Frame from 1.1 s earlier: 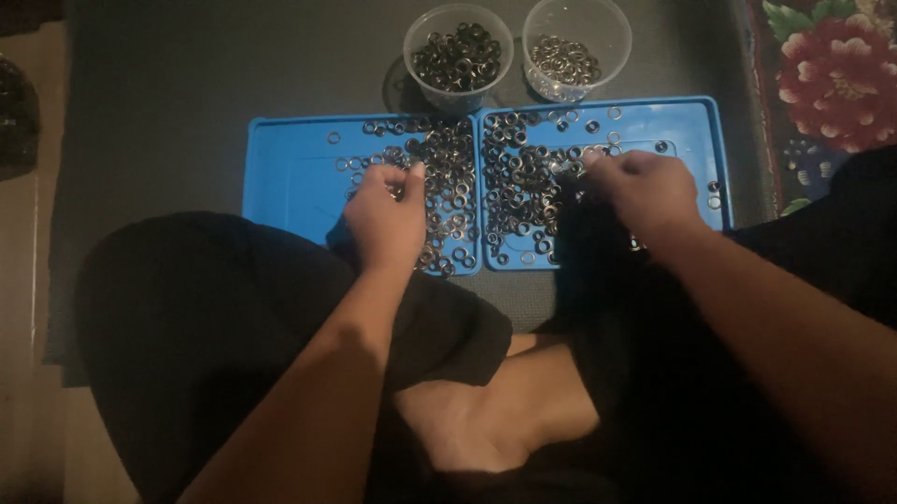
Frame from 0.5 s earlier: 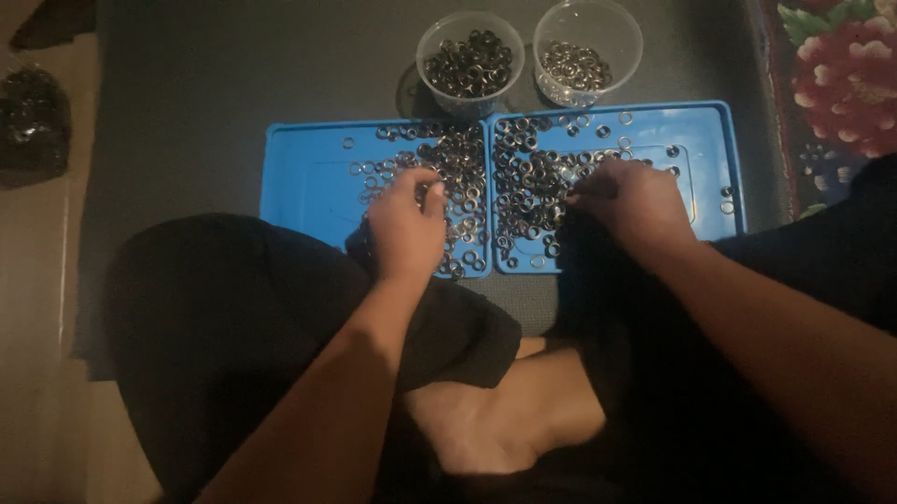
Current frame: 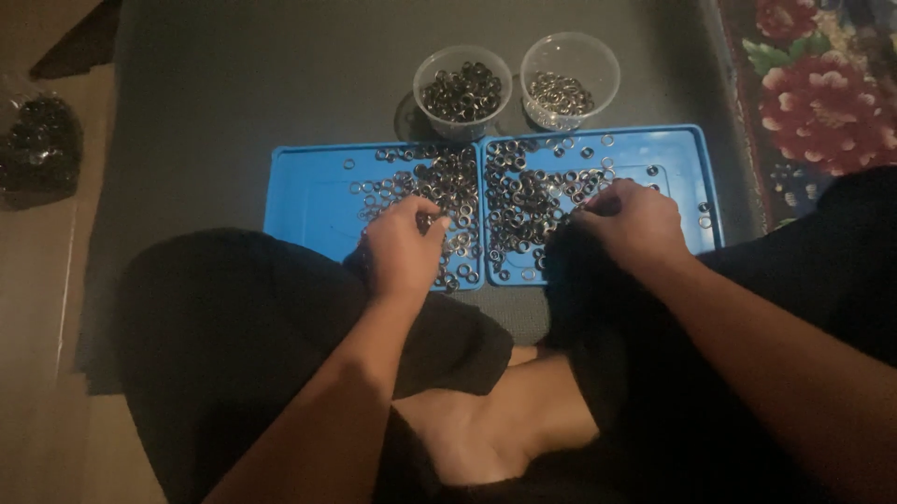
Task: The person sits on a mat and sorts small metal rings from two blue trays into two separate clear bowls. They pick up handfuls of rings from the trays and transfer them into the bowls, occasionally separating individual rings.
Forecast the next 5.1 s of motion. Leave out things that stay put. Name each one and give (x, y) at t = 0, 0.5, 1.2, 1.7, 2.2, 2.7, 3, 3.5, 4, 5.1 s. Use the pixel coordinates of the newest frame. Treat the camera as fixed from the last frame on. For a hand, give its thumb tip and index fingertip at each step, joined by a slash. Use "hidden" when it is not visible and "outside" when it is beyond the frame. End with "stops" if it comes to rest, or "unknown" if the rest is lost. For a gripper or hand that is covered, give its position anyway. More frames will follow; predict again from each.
small bunch of dark metal rings: (425, 221) (434, 224) (431, 135) (457, 74) hidden hidden hidden hidden hidden hidden
small bunch of dark metal rings: (600, 209) (598, 214) (591, 208) (598, 207) (585, 213) (532, 203) (488, 90) hidden hidden hidden
small bunch of dark metal rings: hidden hidden hidden hidden hidden hidden hidden hidden (439, 220) (396, 208)
left hand: (442, 223)/(432, 215) (449, 230)/(442, 221) (454, 138)/(440, 135) (472, 88)/(447, 61) (448, 121)/(436, 130) (430, 202)/(423, 203) (425, 210)/(419, 203) (436, 218)/(421, 199) (444, 231)/(439, 219) (408, 217)/(408, 206)
right hand: (585, 220)/(595, 206) (593, 224)/(584, 210) (582, 223)/(583, 207) (587, 223)/(587, 205) (580, 220)/(573, 202) (542, 216)/(524, 201) (473, 113)/(475, 89) (549, 164)/(551, 155) (587, 237)/(581, 222) (591, 219)/(595, 205)

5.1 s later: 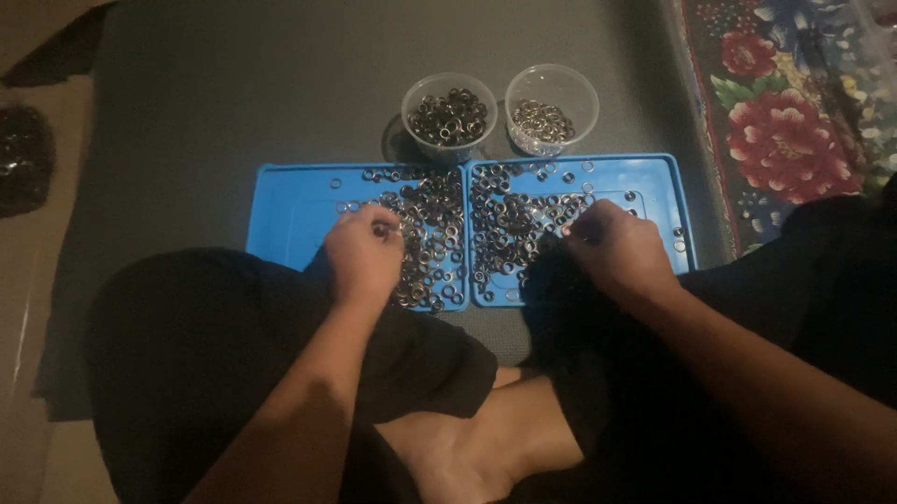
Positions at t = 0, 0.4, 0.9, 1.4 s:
small bunch of dark metal rings: (381, 230) (401, 237) (375, 230) (382, 225)
left hand: (393, 239)/(393, 228) (414, 248)/(405, 237) (390, 228)/(383, 229) (395, 226)/(386, 223)
right hand: (572, 244)/(575, 231) (576, 247)/(575, 239) (573, 262)/(577, 253) (574, 254)/(577, 247)

